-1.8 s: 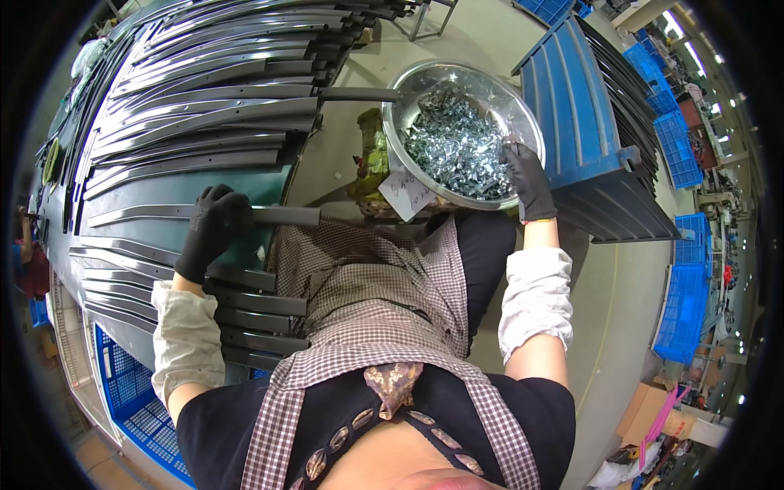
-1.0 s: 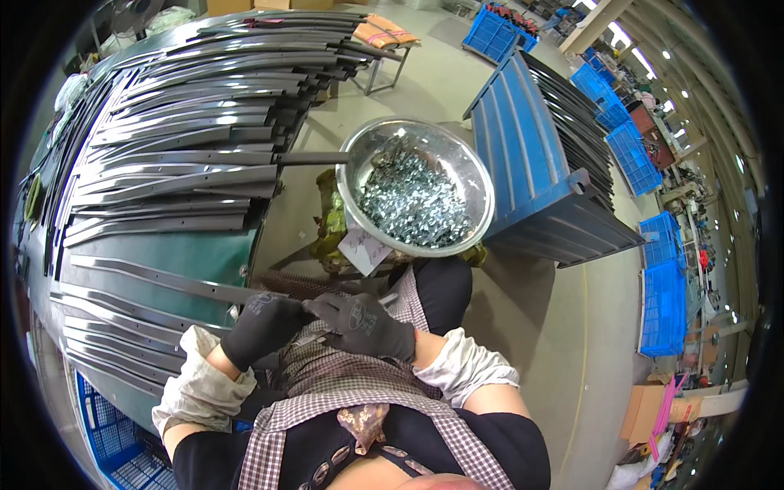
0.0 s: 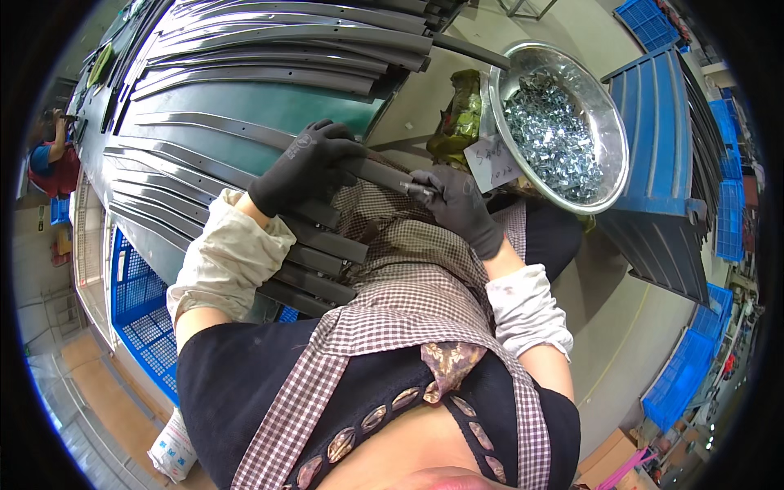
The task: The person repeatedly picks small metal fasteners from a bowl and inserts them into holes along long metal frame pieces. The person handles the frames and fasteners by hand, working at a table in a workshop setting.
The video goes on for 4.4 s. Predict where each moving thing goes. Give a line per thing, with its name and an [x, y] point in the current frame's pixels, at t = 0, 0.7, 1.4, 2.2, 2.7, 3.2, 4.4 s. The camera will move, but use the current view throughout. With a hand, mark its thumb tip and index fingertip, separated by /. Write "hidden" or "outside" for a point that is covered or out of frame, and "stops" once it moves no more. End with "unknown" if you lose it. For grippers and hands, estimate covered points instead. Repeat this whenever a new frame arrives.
long curved dark metal frame piece: [260, 135] [269, 136] [259, 145] [254, 158] stops
long curved dark metal frame piece: [249, 75] [249, 75] [249, 75] [280, 123] [281, 124] stops
thin flat metal insertion tool: [423, 190] [423, 192] [438, 187] [485, 215] [517, 235] [430, 226] [427, 189]
left hand: [348, 176]/[364, 152] [349, 173]/[364, 148] [340, 183]/[351, 162] [343, 164]/[351, 137] [409, 216]/[422, 180] [393, 249]/[417, 238] [356, 171]/[370, 146]
right hand: [414, 191]/[415, 174] [432, 203]/[433, 195] [461, 195]/[464, 190] [587, 161]/[588, 165] [511, 184]/[504, 181] [420, 263]/[410, 221] [437, 203]/[438, 193]

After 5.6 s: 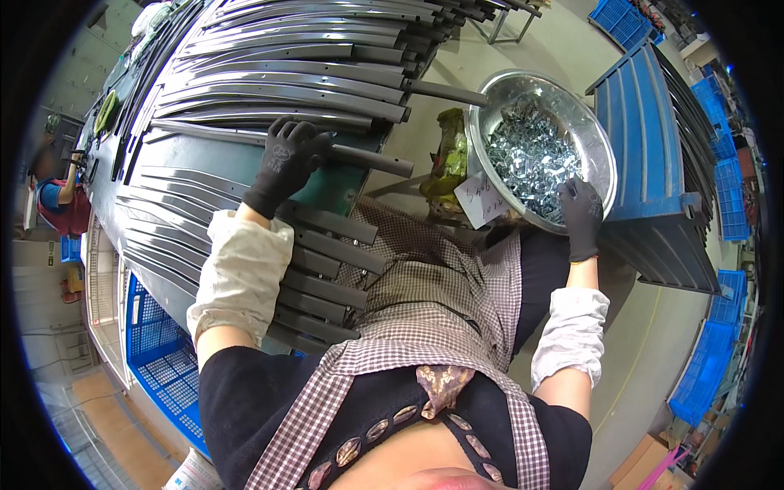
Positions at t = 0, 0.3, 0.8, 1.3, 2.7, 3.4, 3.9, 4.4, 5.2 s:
long curved dark metal frame piece: [272, 138] [272, 157] [282, 170] [282, 170] [285, 174] [246, 181] [235, 197] stops
long curved dark metal frame piece: hidden [256, 121] [256, 121] [256, 121] [256, 121] [256, 121] [256, 121] [264, 132] [280, 174]
thin flat metal insertion tool: hidden hidden hidden [418, 235] [426, 220] hidden hidden [563, 218] [539, 227]
left hand: [317, 153]/[323, 134] [325, 176]/[323, 166] [396, 238]/[409, 211] [395, 261]/[402, 253] [368, 211]/[377, 189] [300, 181]/[296, 180] [298, 185]/[286, 187] [317, 148]/[321, 129] [356, 207]/[372, 194]
right hand: [561, 188]/[567, 185] [566, 175]/[573, 175] [477, 234]/[478, 226] [419, 263]/[426, 223] [434, 233]/[437, 225] [517, 180]/[530, 171] [548, 161]/[551, 161] [584, 159]/[577, 156] [565, 168]/[557, 159]

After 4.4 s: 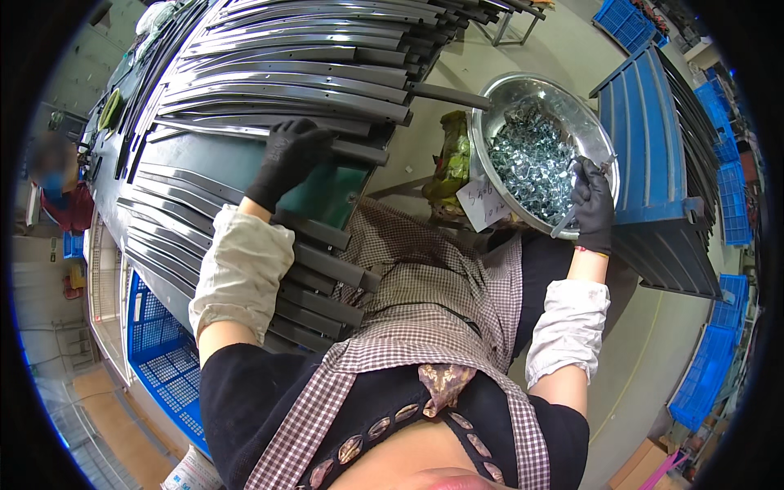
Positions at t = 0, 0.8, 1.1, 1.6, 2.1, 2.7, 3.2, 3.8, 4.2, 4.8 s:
long curved dark metal frame piece: [266, 134] [282, 177] [283, 175] [283, 175] [284, 173] [286, 178] [282, 177] [265, 231] [242, 231] [242, 231]
long curved dark metal frame piece: hidden [259, 120] [259, 120] [259, 120] [259, 120] [259, 120] [259, 120] [259, 120] [259, 120] [286, 158]
thin flat metal insertion tool: [565, 222] [540, 231] [502, 237] [417, 250] [425, 223] [425, 220] [413, 224] hidden hidden hidden
small silver metal fastener: hidden [570, 171] [439, 214] [410, 241] [416, 219] hidden hidden hidden hidden hidden
left hand: [319, 150]/[323, 131] [357, 210]/[373, 196] [379, 239]/[387, 220] [381, 261]/[402, 245] [366, 217]/[376, 189] [363, 221]/[372, 194] [362, 219]/[371, 194] [341, 275]/[361, 253] [320, 201]/[329, 176] [340, 183]/[351, 165]
right hand: [586, 162]/[578, 159] [566, 171]/[558, 162] [463, 234]/[455, 218] [402, 275]/[402, 251] [420, 238]/[423, 212] [434, 233]/[434, 224] [419, 239]/[423, 234] [536, 169]/[541, 162] [542, 163]/[546, 164] [559, 163]/[563, 178]

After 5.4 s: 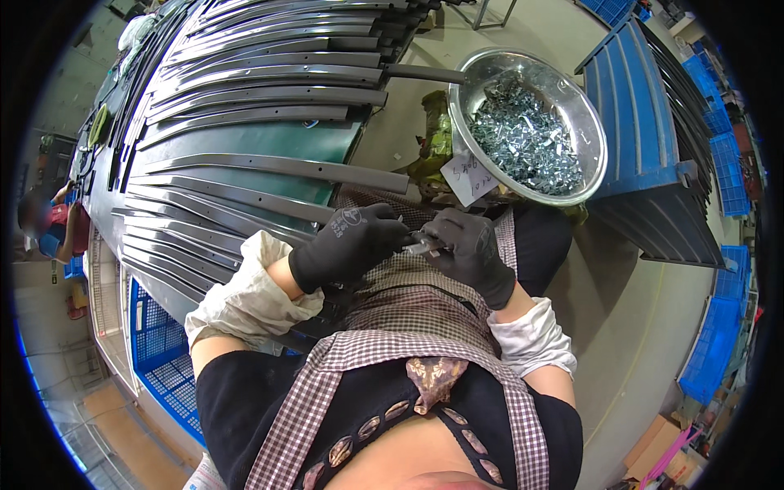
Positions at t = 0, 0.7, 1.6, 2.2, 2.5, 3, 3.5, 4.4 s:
long curved dark metal frame piece: [270, 164] [270, 164] [275, 164] [266, 167] [236, 184] [244, 184] stops
long curved dark metal frame piece: [239, 116] [239, 116] [239, 116] [239, 116] [239, 116] [239, 120] [279, 161] [275, 162]
thin flat metal insertion tool: [423, 246] [419, 226] [424, 200] [424, 203] hidden hidden hidden [409, 234]
small silver metal fastener: [414, 239] [403, 223] hidden hidden hidden hidden hidden hidden
small silver metal fastener: hidden hidden hidden hidden hidden hidden [548, 157] [401, 238]
left hand: [391, 253]/[405, 235] [385, 230]/[396, 210] [362, 198]/[366, 173] [347, 197]/[354, 180] [310, 196]/[310, 191] [297, 134]/[302, 108] [348, 193]/[356, 168] [394, 250]/[385, 245]
right hand: [416, 247]/[429, 227] [416, 238]/[418, 203] [435, 212]/[439, 206] [437, 208]/[446, 203] [526, 156]/[536, 148] [546, 152]/[551, 155] [542, 155]/[551, 161] [398, 262]/[403, 215]

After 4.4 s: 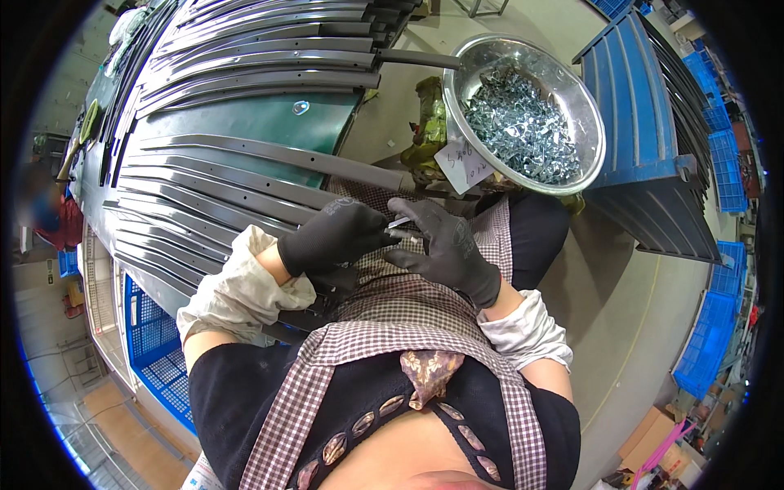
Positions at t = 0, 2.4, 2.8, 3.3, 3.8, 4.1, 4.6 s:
long curved dark metal frame piece: [263, 151] [266, 153] [249, 158] [220, 156] stops
long curved dark metal frame piece: [239, 92] [239, 92] [239, 92] [239, 92] [251, 97] [258, 122] [256, 123]
thin flat metal insertion tool: [402, 223] [416, 193] [543, 298] [536, 196] [531, 191] [529, 189] [527, 187]
left hand: [386, 240]/[377, 234] [352, 172]/[355, 158] [294, 151]/[291, 154] [281, 132]/[274, 127] [290, 115]/[296, 87] [302, 134]/[309, 114] [320, 144]/[326, 119]
right hand: [391, 252]/[396, 204] [432, 204]/[427, 188] [403, 347]/[373, 334] [472, 181]/[466, 164] [521, 135]/[525, 137] [538, 129]/[543, 137] [565, 133]/[554, 130]

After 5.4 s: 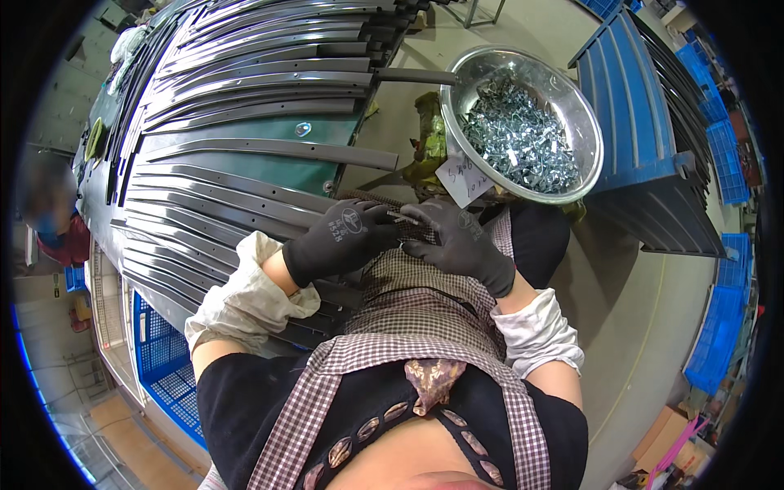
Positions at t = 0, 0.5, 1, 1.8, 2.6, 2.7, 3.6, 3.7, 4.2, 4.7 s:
long curved dark metal frame piece: [263, 147] [264, 148] [265, 149] [262, 148] [268, 156] [269, 155] [224, 181] stops
long curved dark metal frame piece: [247, 110] [247, 110] [247, 110] [247, 110] [247, 110] [247, 110] [247, 110] [242, 114] [264, 149] [269, 150]
thin flat metal insertion tool: [407, 219] [415, 177] [401, 158] [401, 186] hidden hidden hidden [549, 221] [483, 212] [401, 222]
small silver metal fastener: [394, 216] [402, 171] hidden hidden hidden hidden hidden hidden hidden hidden
small silver metal fastener: hidden hidden hidden hidden hidden hidden [544, 155] [552, 156] [484, 180] [386, 217]
left hand: [386, 244]/[392, 235] [357, 175]/[362, 149] [361, 176]/[363, 155] [358, 178]/[361, 161] [360, 179]/[365, 160] [359, 181]/[367, 160] [305, 124]/[307, 99] [307, 122]/[309, 97] [348, 165]/[344, 147] [378, 233]/[385, 216]
right hand: [409, 242]/[407, 204] [417, 187]/[418, 163] [407, 174]/[409, 169] [407, 194]/[409, 187] [481, 176]/[488, 171] [502, 163]/[512, 159] [534, 157]/[535, 154] [540, 158]/[539, 156] [482, 181]/[477, 177] [404, 231]/[398, 215]

